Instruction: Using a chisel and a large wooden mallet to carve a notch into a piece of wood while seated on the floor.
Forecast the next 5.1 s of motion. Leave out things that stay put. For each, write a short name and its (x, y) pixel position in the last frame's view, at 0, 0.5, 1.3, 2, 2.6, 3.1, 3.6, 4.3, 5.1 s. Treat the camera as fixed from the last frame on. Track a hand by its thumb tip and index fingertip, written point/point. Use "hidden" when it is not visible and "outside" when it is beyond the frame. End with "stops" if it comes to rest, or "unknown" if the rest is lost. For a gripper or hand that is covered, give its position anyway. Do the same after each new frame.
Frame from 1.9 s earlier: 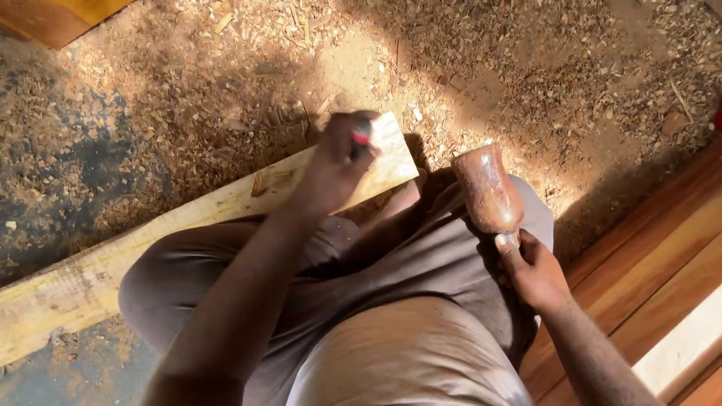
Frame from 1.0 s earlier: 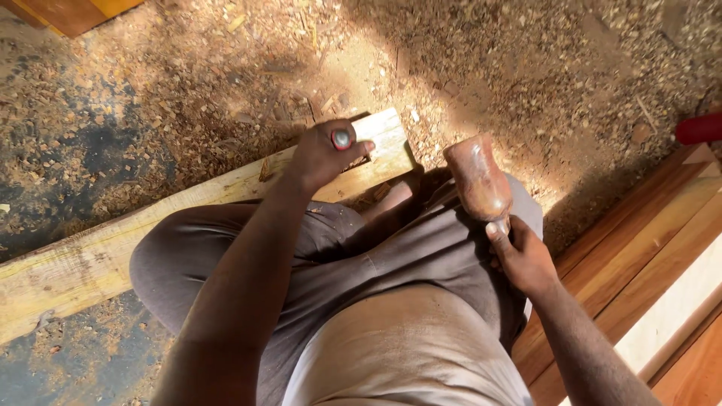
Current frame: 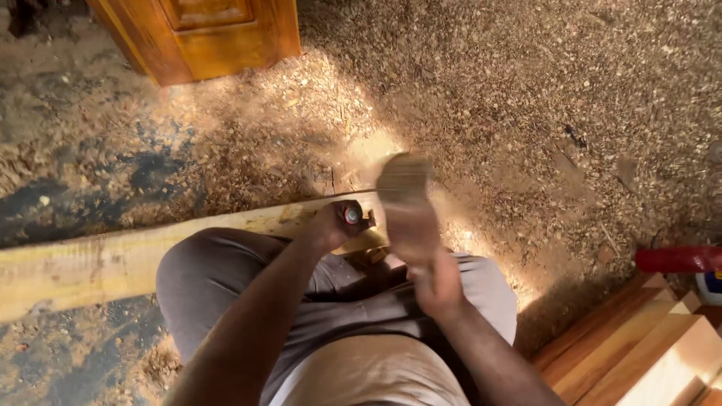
steel chisel with red-ringed handle: (353, 214) (364, 210) (366, 208) (365, 213) (339, 225) (316, 236) (352, 169) (350, 197) (356, 228)
large wooden mallet: (411, 220) hidden hidden hidden (484, 289) (475, 280) (474, 278) (473, 275) (620, 224)
left hand: (368, 219)/(362, 220) (380, 219)/(368, 211) (381, 219)/(371, 209) (381, 223)/(369, 207) (393, 214)/(386, 191) (308, 252)/(319, 244) (348, 199)/(355, 184) (367, 209)/(359, 202) (379, 239)/(358, 241)
right hand: (417, 261)/(411, 243) (564, 230)/(550, 222) (550, 219)/(521, 222) (486, 259)/(473, 263) (490, 321)/(488, 327) (486, 306)/(473, 317) (485, 304)/(473, 316) (487, 298)/(477, 311) (658, 238)/(593, 218)

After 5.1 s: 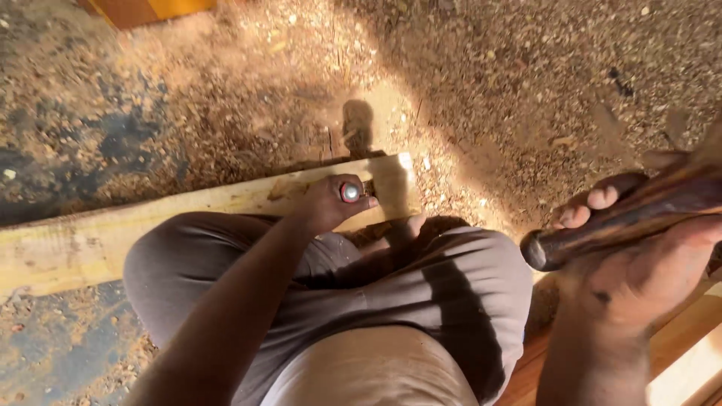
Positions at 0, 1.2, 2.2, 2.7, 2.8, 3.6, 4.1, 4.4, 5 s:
steel chisel with red-ringed handle: (350, 193) (350, 183) (341, 167) (355, 184) (358, 185) (357, 178) (357, 171) (356, 163) (346, 168)
large wooden mallet: (671, 203) (464, 232) (483, 248) (483, 244) (483, 241) (441, 183) (675, 100) outside outside
left hand: (375, 204)/(353, 207) (373, 199)/(359, 189) (362, 183)/(359, 175) (380, 199)/(378, 187) (382, 200)/(378, 191) (373, 192)/(375, 186) (378, 183)/(370, 175) (375, 183)/(369, 169) (370, 182)/(358, 176)
right hand: (720, 224)/(635, 194) (476, 283)/(472, 272) (494, 275)/(476, 296) (492, 275)/(478, 292) (491, 279)/(488, 282) (436, 248)/(428, 239) (560, 213)/(534, 209) (571, 209)/(560, 217) (559, 240)/(549, 225)

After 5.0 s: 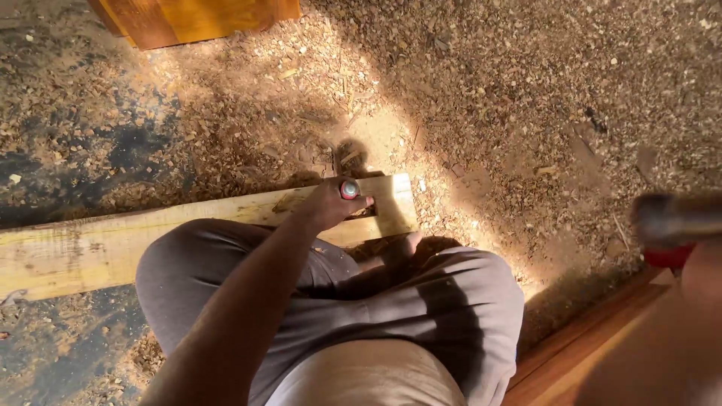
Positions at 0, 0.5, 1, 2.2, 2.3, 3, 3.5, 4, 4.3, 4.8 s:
steel chisel with red-ringed handle: (350, 189) (349, 192) hidden (367, 208) (370, 189) (342, 188) (352, 201) (354, 202) (353, 199) (350, 206)
large wooden mallet: (683, 219) (466, 184) (367, 205) (464, 266) (464, 262) (466, 265) (457, 256) (458, 175) (406, 190) (410, 233)
left hand: (371, 203)/(360, 197) (371, 208)/(364, 196) (363, 204)/(361, 194) (351, 228)/(355, 222) (354, 212)/(360, 205) (362, 191)/(357, 185) (368, 216)/(365, 213) (366, 219)/(368, 209) (364, 217)/(364, 204) (357, 221)/(363, 207)
right hand: (544, 256)/(535, 244) (478, 227)/(468, 235) (401, 244)/(406, 234) (473, 295)/(464, 301) (475, 294)/(465, 300) (475, 293)/(468, 301) (462, 304)/(455, 291) (439, 255)/(424, 242) (418, 245)/(418, 244) (427, 273)/(427, 267)

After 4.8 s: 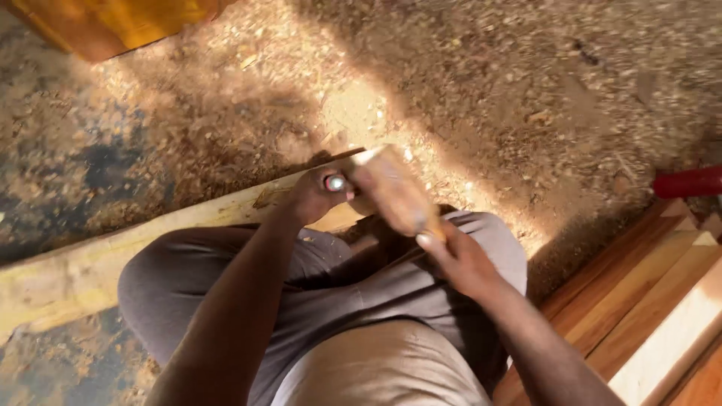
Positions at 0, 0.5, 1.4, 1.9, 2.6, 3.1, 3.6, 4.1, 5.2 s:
steel chisel with red-ringed handle: (335, 183) (361, 192) (339, 188) (333, 191) (338, 175) (338, 179) (339, 182) (339, 186) (336, 181)
large wooden mallet: (400, 198) (469, 220) (457, 203) (374, 178) (466, 86) (379, 191) (367, 199) (573, 55) (392, 180)
left hand: (346, 197)/(349, 181) (366, 202)/(366, 192) (360, 194)/(353, 180) (353, 191)/(353, 178) (357, 184)/(357, 176) (320, 149)/(339, 150) (331, 154)/(343, 151) (362, 188)/(346, 180) (356, 189)/(350, 182)
right hand: (424, 236)/(425, 229) (481, 253)/(475, 262) (467, 257)/(461, 236) (404, 234)/(411, 217) (466, 198)/(446, 188) (410, 241)/(419, 227) (392, 237)/(401, 222) (532, 213)/(494, 167) (401, 226)/(406, 224)

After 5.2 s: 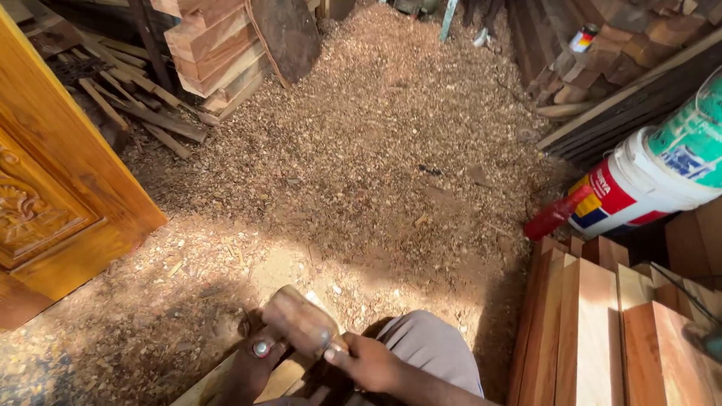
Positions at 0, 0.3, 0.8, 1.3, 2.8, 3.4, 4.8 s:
steel chisel with red-ringed handle: (262, 348) (261, 354) (285, 339) (255, 364) (258, 369) (247, 372) (263, 353)
large wooden mallet: (306, 325) (355, 339) (397, 332) (391, 338) (324, 362) (294, 350) (371, 336)
left hand: (282, 348)/(275, 344) (284, 345)/(271, 349) (297, 346)/(288, 340) (250, 375)/(253, 368) (275, 372)/(271, 364) (267, 371)/(264, 356) (278, 360)/(277, 351)
right hand: (326, 362)/(335, 360) (381, 369)/(379, 361) (414, 359)/(420, 364) (404, 360)/(412, 373) (354, 397)/(353, 379) (332, 382)/(335, 366) (399, 398)/(385, 387)

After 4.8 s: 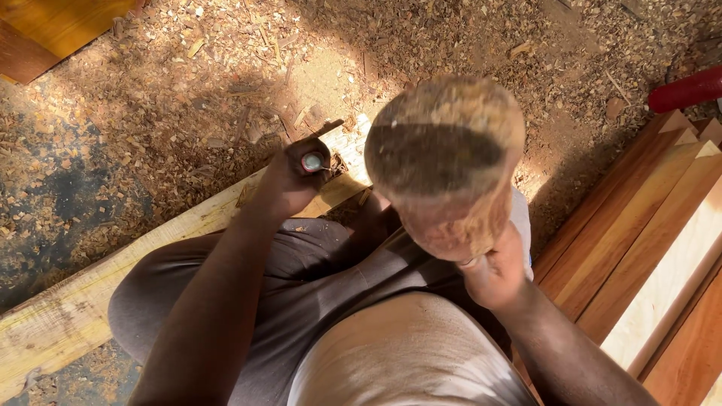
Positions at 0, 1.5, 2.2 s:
large wooden mallet: (447, 178) (410, 130) (374, 174)
left hand: (327, 174)/(328, 164) (333, 178)/(335, 162) (340, 179)/(345, 167)
right hand: (463, 252)/(446, 235) (430, 222)/(408, 182) (403, 229)/(396, 207)

